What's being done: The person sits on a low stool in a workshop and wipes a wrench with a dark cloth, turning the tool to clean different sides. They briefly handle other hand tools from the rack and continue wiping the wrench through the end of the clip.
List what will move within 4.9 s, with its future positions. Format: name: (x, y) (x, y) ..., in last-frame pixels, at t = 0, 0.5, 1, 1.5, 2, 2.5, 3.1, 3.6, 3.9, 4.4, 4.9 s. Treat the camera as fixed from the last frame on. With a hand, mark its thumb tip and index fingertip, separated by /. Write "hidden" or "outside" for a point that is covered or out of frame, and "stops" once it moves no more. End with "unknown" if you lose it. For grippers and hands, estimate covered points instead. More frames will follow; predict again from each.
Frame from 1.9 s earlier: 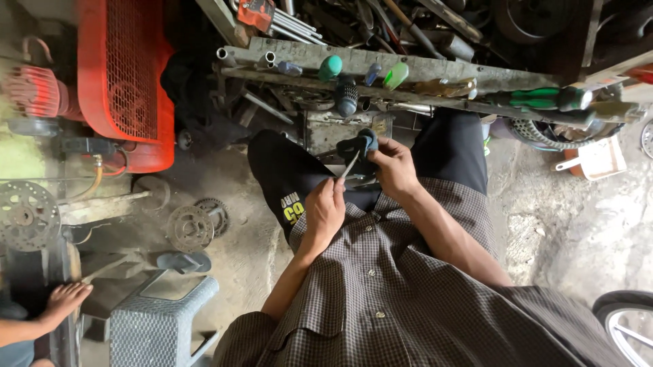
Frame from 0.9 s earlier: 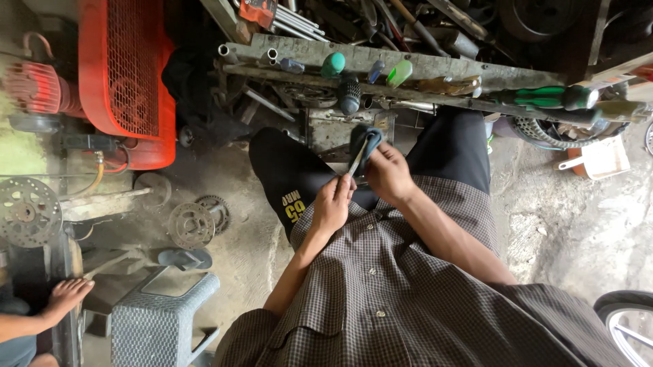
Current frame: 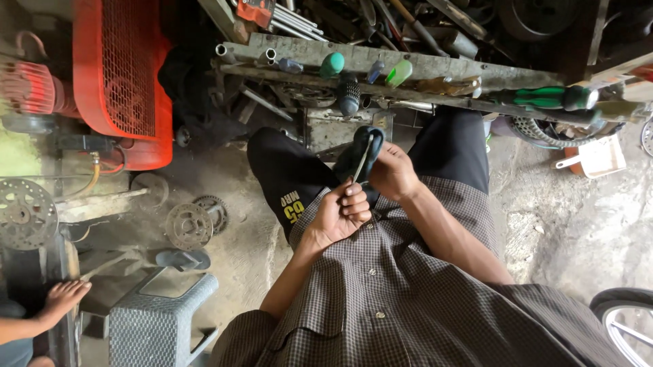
small silver wrench: (360, 167) (364, 168) (358, 165) (362, 161) (365, 165) (358, 165) (360, 165) (356, 157) (338, 163) stops
dark blue cloth: (361, 151) (373, 148) (355, 151) (357, 156) (371, 139) (370, 147) (362, 145) (349, 168) (347, 176) stops
left hand: (349, 178)/(345, 195) (352, 188)/(359, 197) (346, 175)/(355, 197) (348, 175)/(354, 193) (350, 177)/(358, 197) (341, 176)/(347, 196) (348, 176)/(358, 194) (327, 176)/(336, 184) (337, 156)/(342, 158) (339, 151)/(344, 150) (337, 156)/(342, 157)
right hand: (376, 146)/(368, 150) (385, 143)/(375, 136) (372, 145)/(359, 151) (363, 164)/(358, 156) (389, 138)/(374, 138) (381, 142)/(365, 146) (375, 144)/(361, 144) (360, 171)/(354, 177) (349, 181)/(341, 184) (354, 179)/(349, 177) (354, 178)/(348, 175)

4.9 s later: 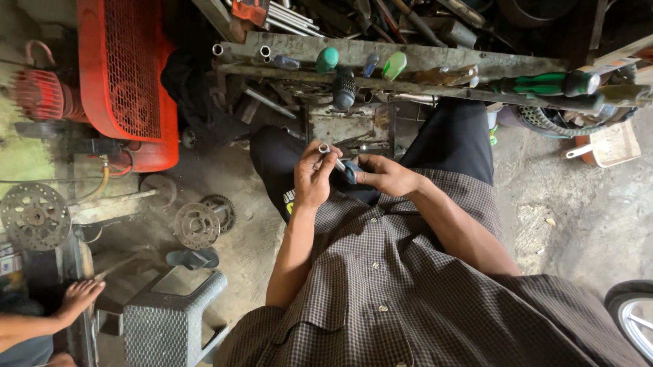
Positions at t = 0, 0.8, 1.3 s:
small silver wrench: (338, 162) (315, 158) (306, 166)
dark blue cloth: (347, 173) (352, 167) (438, 109)
left hand: (335, 154)/(339, 155) (302, 155)/(307, 154) (289, 163)/(296, 160)
right hand: (353, 176)/(347, 172) (365, 154)/(355, 159) (438, 131)/(447, 110)

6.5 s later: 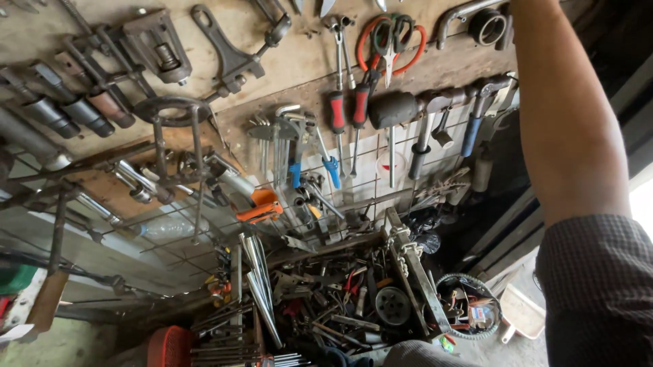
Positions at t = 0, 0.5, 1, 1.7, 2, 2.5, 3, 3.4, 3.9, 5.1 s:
long offset ring wrench: hidden (561, 195) (367, 310) outside outside outside outside outside outside outside

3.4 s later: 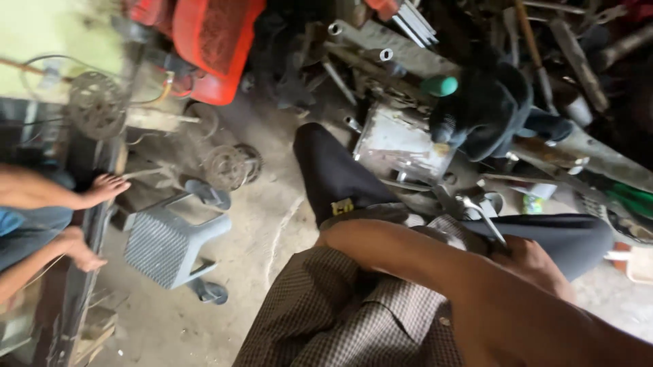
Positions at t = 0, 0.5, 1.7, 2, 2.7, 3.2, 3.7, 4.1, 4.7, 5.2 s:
dark blue cloth: (492, 110) (492, 110) (492, 110) (492, 110) (529, 166) outside outside (493, 236) (433, 222) (422, 228)
long offset ring wrench: (491, 225) (517, 257) (444, 243) (430, 241) (427, 239) (424, 237) (410, 215) (422, 215) (436, 225) (410, 208)
left hand: (520, 320)/(559, 313) outside (439, 241)/(447, 243) (429, 237)/(436, 234) (428, 231)/(434, 227) (423, 231)/(429, 227) (409, 212)/(412, 208) (414, 214)/(417, 211) (443, 229)/(435, 223) (408, 203)/(411, 199)
right hand: (472, 260)/(467, 245) (460, 275)/(450, 265) (468, 276)/(461, 258) (638, 199)/(638, 186) (618, 161)/(631, 143) outside outside (509, 259)/(513, 255) (433, 235)/(434, 226) (435, 243)/(433, 237)

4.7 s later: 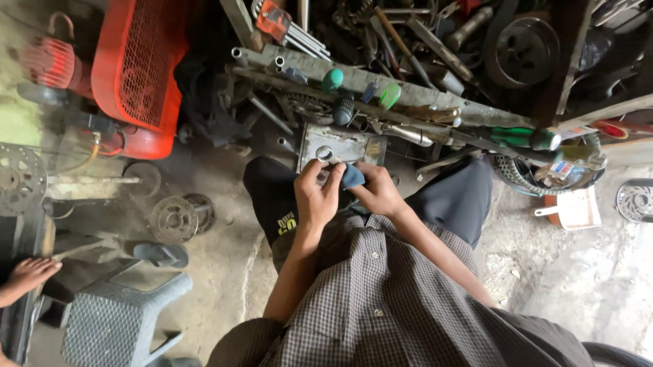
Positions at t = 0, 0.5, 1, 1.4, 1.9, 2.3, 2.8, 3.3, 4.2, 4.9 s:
dark blue cloth: (352, 178) (345, 187) (342, 181) (347, 192) (361, 175) (358, 179) (354, 194) (375, 190) (358, 186) (341, 185)
long offset ring wrench: (343, 171) (319, 166) (327, 167) (304, 168) (310, 166) (307, 167) (332, 156) (350, 158) (340, 152) (336, 150)
left hand: (341, 166)/(335, 165) (312, 159)/(315, 156) (319, 160)/(321, 159) (289, 155)/(291, 153) (287, 159)/(289, 156) (315, 165)/(306, 164) (342, 164)/(328, 148) (390, 228)/(385, 226) (389, 227)/(380, 237) (349, 200)/(346, 205)
right hand: (348, 185)/(349, 178) (354, 192)/(353, 189) (350, 192)/(348, 185) (358, 199)/(343, 191) (362, 175)/(363, 166) (363, 179)/(360, 177) (357, 190)/(355, 191) (375, 182)/(375, 179) (366, 182)/(365, 185) (347, 186)/(344, 193)

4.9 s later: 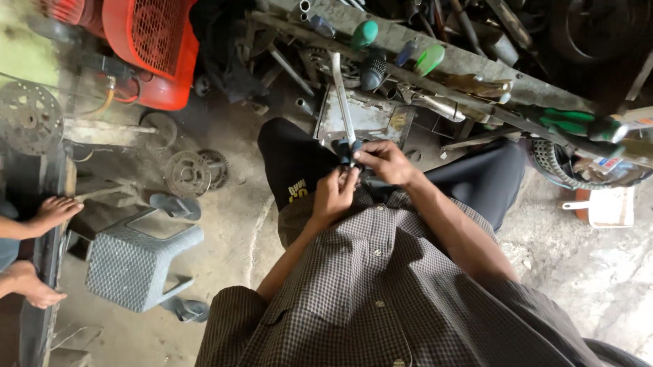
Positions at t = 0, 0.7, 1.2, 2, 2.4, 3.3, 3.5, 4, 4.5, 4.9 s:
dark blue cloth: (350, 155) (323, 161) (311, 150) (317, 130) (332, 112) (326, 127) (338, 117) (346, 108) (339, 116) (319, 135)
long offset ring wrench: (347, 117) (333, 141) (314, 135) (315, 161) (327, 163) (326, 161) (324, 159) (310, 162) (323, 161) (330, 145)
left hand: (356, 172)/(353, 177) (333, 202)/(339, 213) (307, 179)/(323, 189) (306, 194)/(307, 193) (318, 197)/(325, 213) (303, 193)/(307, 216) (293, 184)/(297, 191) (278, 184)/(270, 184) (308, 187)/(315, 205) (326, 185)/(331, 208)
right hand: (356, 157)/(352, 164) (338, 148)/(326, 159) (312, 147)/(311, 151) (328, 111)/(322, 124) (335, 117)/(327, 108) (352, 122)/(345, 111) (359, 114)/(352, 104) (348, 108)/(345, 104) (362, 120)/(347, 113) (339, 133)/(330, 140)

